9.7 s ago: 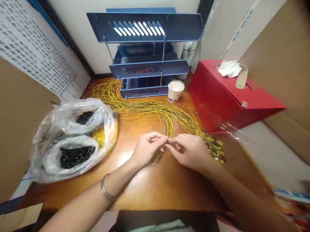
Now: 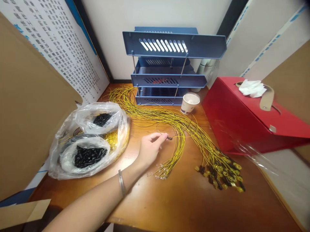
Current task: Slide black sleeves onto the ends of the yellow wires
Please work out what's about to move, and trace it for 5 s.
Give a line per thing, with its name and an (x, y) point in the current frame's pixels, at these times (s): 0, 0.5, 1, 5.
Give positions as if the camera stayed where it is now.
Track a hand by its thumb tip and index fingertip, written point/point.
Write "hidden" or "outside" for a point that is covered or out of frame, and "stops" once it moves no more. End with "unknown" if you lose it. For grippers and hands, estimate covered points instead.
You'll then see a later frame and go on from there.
small black sleeve: (170, 138) (172, 140) (177, 142) (179, 147)
yellow and black wire pair: (162, 135) (165, 137) (171, 139) (171, 144)
left hand: (168, 135)/(169, 141) (170, 136)/(171, 141) (176, 138)/(177, 143) (178, 145)/(177, 150)

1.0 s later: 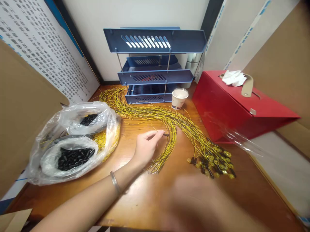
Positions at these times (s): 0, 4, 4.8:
small black sleeve: (166, 135) (167, 139) (170, 142)
left hand: (164, 131)/(166, 136) (166, 137)/(166, 142) (168, 141)/(167, 146)
right hand: (165, 194)/(157, 179) (174, 162)/(170, 152) (170, 146)/(171, 145)

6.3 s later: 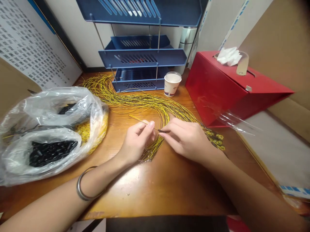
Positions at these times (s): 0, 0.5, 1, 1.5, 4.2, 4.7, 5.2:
small black sleeve: (162, 131) (164, 130) (162, 131) (161, 134) (155, 122) (156, 124) (157, 125)
yellow and black wire pair: (150, 125) (149, 125) (148, 126) (150, 130) (143, 122) (144, 124) (145, 125)
left hand: (155, 123)/(153, 139) (153, 123)/(153, 138) (152, 125)/(153, 140) (160, 129)/(155, 146) (151, 119)/(152, 130) (153, 121)/(153, 132) (154, 122)/(155, 131)

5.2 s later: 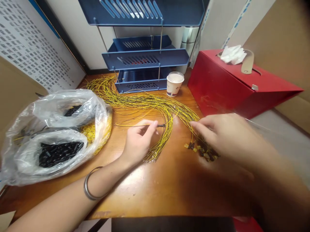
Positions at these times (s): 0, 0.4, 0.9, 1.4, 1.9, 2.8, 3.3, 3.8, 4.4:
small black sleeve: (161, 125) (165, 127) (166, 127) (167, 129) (168, 129) (168, 129) (171, 126) (168, 130) (169, 129)
yellow and black wire pair: (149, 126) (153, 128) (153, 128) (154, 127) (155, 127) (155, 128) (155, 124) (155, 129) (155, 125)
left hand: (158, 122)/(158, 132) (163, 127)/(164, 128) (164, 129)/(165, 128) (164, 129)/(164, 126) (165, 130)/(165, 128) (162, 128)/(163, 129) (153, 121)/(151, 123) (164, 130)/(163, 131) (157, 122)/(153, 129)

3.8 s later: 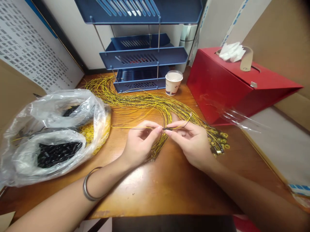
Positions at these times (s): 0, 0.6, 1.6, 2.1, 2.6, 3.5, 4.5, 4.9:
yellow and black wire pair: (154, 128) (154, 124) (154, 126) (153, 127) (153, 127) (157, 129) (160, 133) (159, 131)
left hand: (163, 129)/(162, 131) (155, 122)/(152, 129) (156, 124)/(158, 131) (161, 128)/(161, 134) (161, 127)/(162, 134) (167, 133)/(163, 148) (166, 137)/(167, 135) (165, 133)/(164, 133)
right hand: (165, 131)/(166, 129) (167, 131)/(166, 128) (165, 133)/(166, 130) (166, 134)/(166, 130) (165, 135)/(167, 132) (170, 133)/(170, 130) (171, 136)/(167, 131) (169, 135)/(166, 131)

